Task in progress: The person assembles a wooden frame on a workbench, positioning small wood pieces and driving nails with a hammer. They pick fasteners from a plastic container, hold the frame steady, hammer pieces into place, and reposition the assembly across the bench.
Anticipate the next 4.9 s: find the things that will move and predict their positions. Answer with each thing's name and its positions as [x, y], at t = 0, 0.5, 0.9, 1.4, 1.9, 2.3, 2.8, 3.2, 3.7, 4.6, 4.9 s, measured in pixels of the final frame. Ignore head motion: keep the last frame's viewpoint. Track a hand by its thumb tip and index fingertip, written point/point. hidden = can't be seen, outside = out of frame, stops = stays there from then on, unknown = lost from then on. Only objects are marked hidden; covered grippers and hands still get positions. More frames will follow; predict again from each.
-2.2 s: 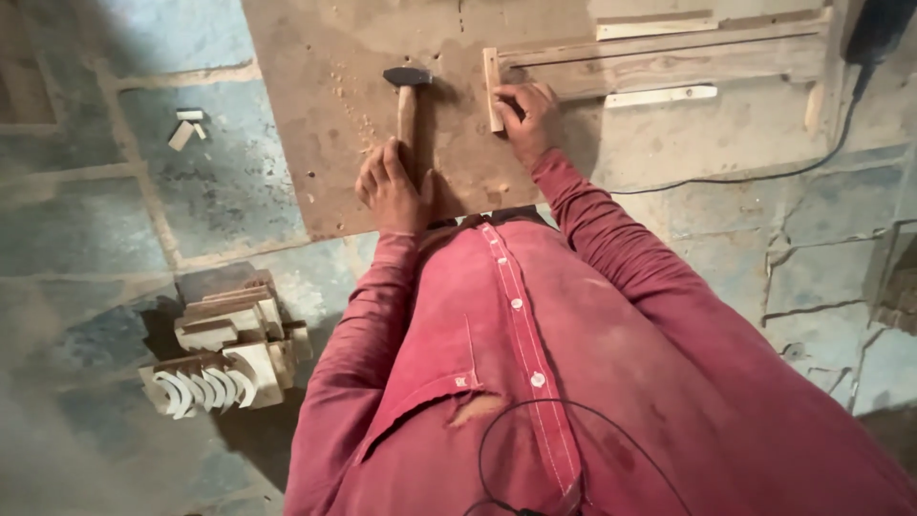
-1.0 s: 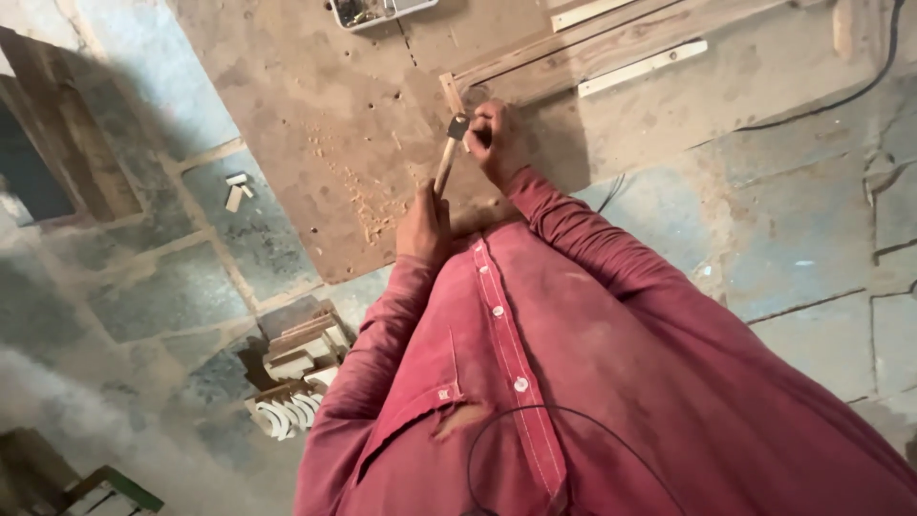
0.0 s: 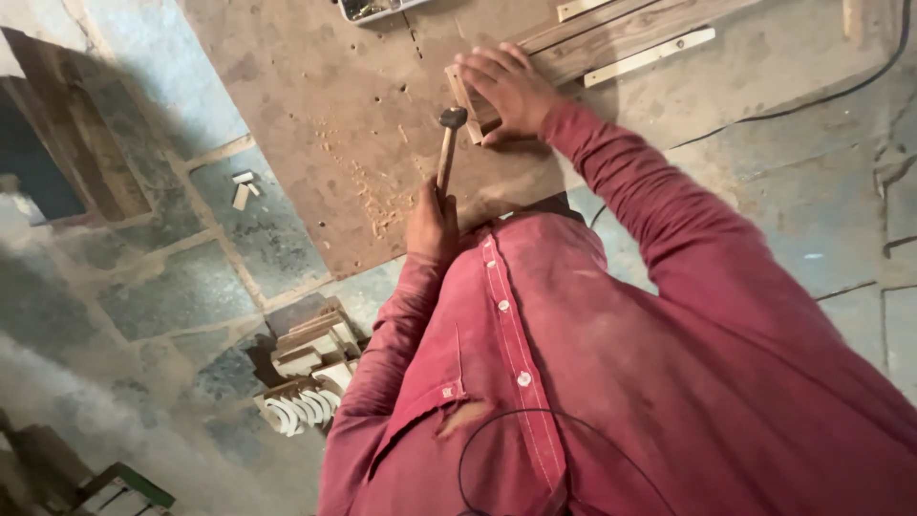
hammer with wooden handle: [447, 149] [465, 144] [461, 167] [480, 154] [460, 143] [470, 153] [437, 142] [460, 135] [453, 156] [404, 253] [399, 180]
left hand: [450, 198]/[435, 175] [456, 198]/[444, 175] [447, 212]/[438, 188] [461, 208]/[460, 176] [462, 211]/[447, 205] [475, 225]/[450, 214] [443, 210]/[430, 192] [467, 212]/[450, 205] [459, 217]/[446, 207] [427, 226]/[431, 238] [435, 219]/[428, 224]

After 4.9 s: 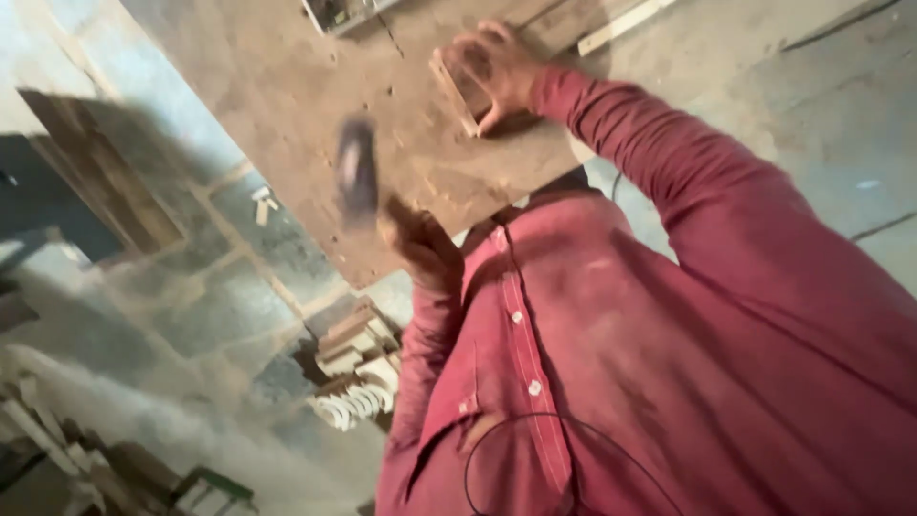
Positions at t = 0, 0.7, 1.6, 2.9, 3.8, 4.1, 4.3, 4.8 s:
hammer with wooden handle: [378, 201] [447, 163] [328, 273] stops
narrow wooden end piece with tapered tip: hidden hidden outside outside [722, 7] [675, 23] stops
left hand: [438, 217]/[432, 223] [478, 226]/[450, 214] [345, 56]/[318, 37] [629, 82]/[610, 10] [633, 84]/[604, 17] [558, 77]/[528, 32] [367, 103]/[354, 97] [323, 127]/[305, 129]
right hand: [484, 137]/[442, 56] [484, 134]/[444, 52] [659, 94]/[699, 41] [708, 51]/[721, 13] [708, 46]/[726, 6] [712, 36]/outside [705, 28]/outside outside

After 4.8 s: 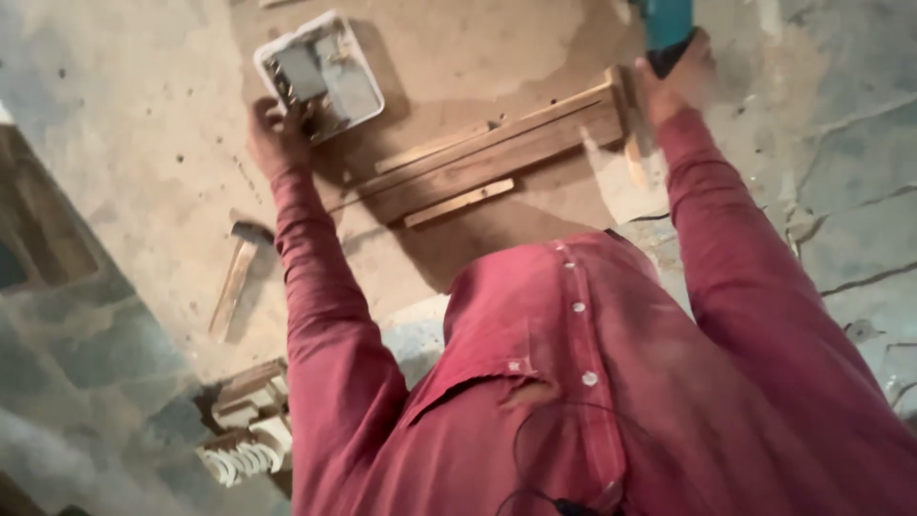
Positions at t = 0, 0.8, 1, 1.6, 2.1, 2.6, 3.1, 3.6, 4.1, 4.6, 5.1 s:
white plastic container of fasteners: [319, 79] [319, 79] [319, 79] [439, 31] [542, 65] [591, 74] [647, 64] [668, 70] [648, 78] [626, 101] [595, 137]
left hand: [298, 108]/[276, 104] [376, 76]/[371, 66] [376, 65]/[372, 58] [394, 45]/[388, 19] [479, 52]/[479, 19] [524, 63]/[524, 40] [591, 35]/[586, 0] [698, 40]/[715, 27] [704, 34]/[711, 26] [697, 56]/[702, 53] [728, 6]/[741, 4]

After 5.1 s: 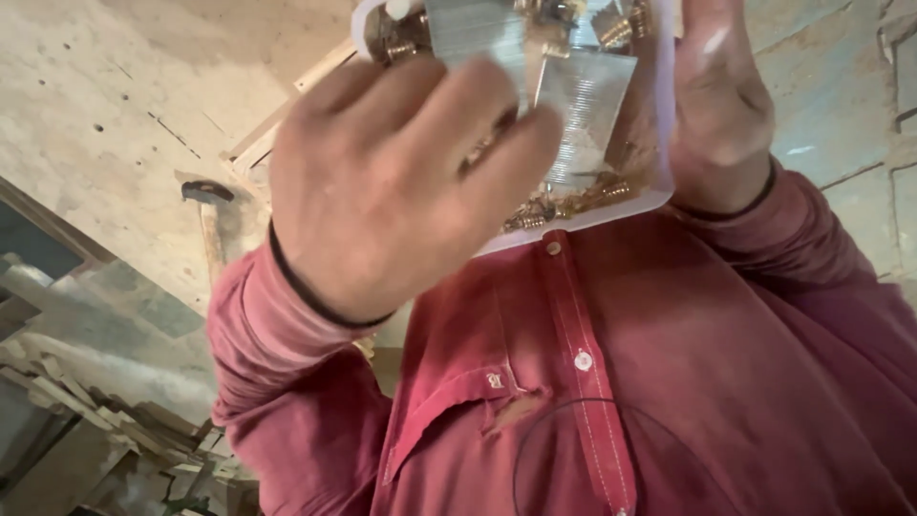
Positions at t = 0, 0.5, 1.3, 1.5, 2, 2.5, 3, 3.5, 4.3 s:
white plastic container of fasteners: [519, 107] [513, 91] [508, 101] [497, 89] [490, 81] [481, 71] [479, 79] [478, 82] [477, 96]
bunch of small nails: hidden hidden [486, 191] [354, 116] hidden hidden hidden hidden hidden
left hand: [500, 114]/[514, 112] [529, 202]/[519, 200] [482, 189]/[467, 190] [358, 135]/[355, 100] [540, 171]/[556, 148] [528, 164]/[524, 165] [528, 146]/[516, 143] [522, 149]/[514, 146] [547, 166]/[547, 160]
right hand: [724, 21]/outside [707, 28]/outside [628, 48]/outside [624, 35]/outside [613, 28]/outside [579, 44]/outside [565, 51]/outside [557, 58]/outside [556, 66]/outside

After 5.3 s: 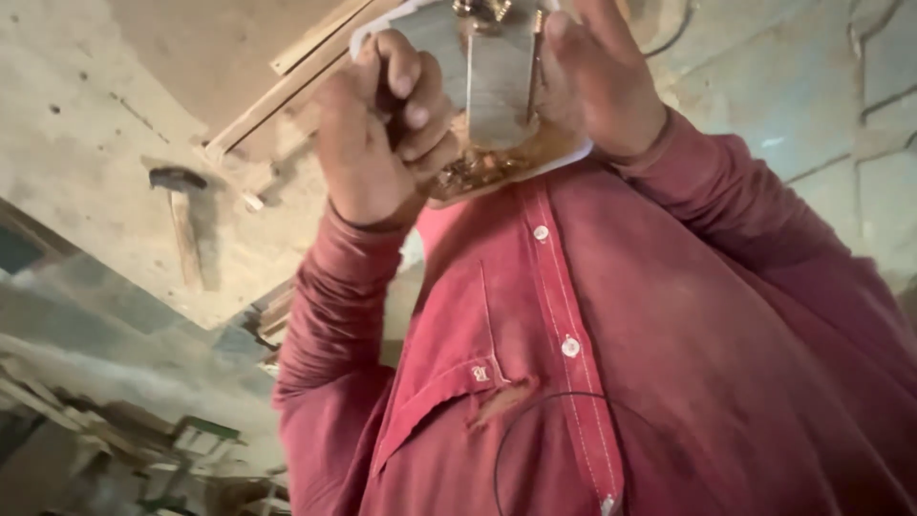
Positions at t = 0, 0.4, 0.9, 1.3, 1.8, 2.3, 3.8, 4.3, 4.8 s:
hammer with wooden handle: [182, 221] [182, 221] [182, 221] [182, 221] [182, 221] [182, 221] [182, 221] [214, 225] [216, 233]
white plastic container of fasteners: [480, 86] [462, 107] [474, 98] [477, 105] [474, 103] [466, 96] hidden outside outside
bunch of small nails: [394, 115] [344, 154] hidden hidden hidden hidden [343, 179] [459, 95] outside
left hand: [351, 59]/[400, 105] [327, 81]/[376, 50] [347, 122]/[378, 135] [445, 152]/[441, 148] [434, 150]/[433, 159] [381, 176]/[379, 178] [440, 97]/[374, 67] [246, 217]/[214, 224] [238, 222]/[211, 229]
right hand: [558, 32]/outside [555, 35]/outside [576, 33]/outside [610, 65]/outside [575, 47]/outside [574, 20]/outside [472, 14]/[454, 27] [527, 2]/outside outside

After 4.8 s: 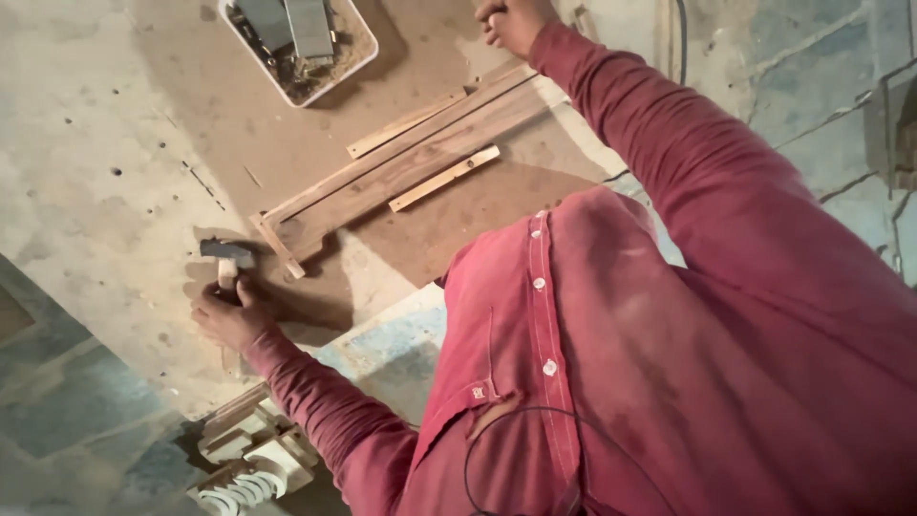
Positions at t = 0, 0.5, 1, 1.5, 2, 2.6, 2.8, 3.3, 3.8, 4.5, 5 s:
hammer with wooden handle: [228, 284] [221, 283] [214, 287] [461, 200] [491, 149] [509, 69] [478, 119] [445, 213] [448, 211] [449, 208] [450, 200]
narrow wooden end piece with tapered tip: [585, 26] [585, 26] [585, 26] [585, 26] [585, 26] [557, 90] [560, 88] [543, 75] stops
left hand: [244, 281]/[216, 288] [237, 281]/[209, 288] [230, 280]/[223, 293] [450, 199]/[461, 206] [477, 178]/[474, 141] [486, 122]/[495, 66] [467, 158]/[457, 113] [454, 239]/[430, 209] [457, 238]/[433, 203] [457, 236]/[436, 202] [456, 232]/[440, 211]
right hand: [487, 23]/[477, 22] [490, 3]/[494, 10] [523, 37]/[521, 29] [582, 86]/[564, 77] [583, 148]/[577, 140] [540, 117]/[544, 91] [543, 101]/[540, 71] [557, 72]/[558, 65] [555, 81]/[562, 73] [557, 87]/[567, 78] [549, 90]/[561, 75]

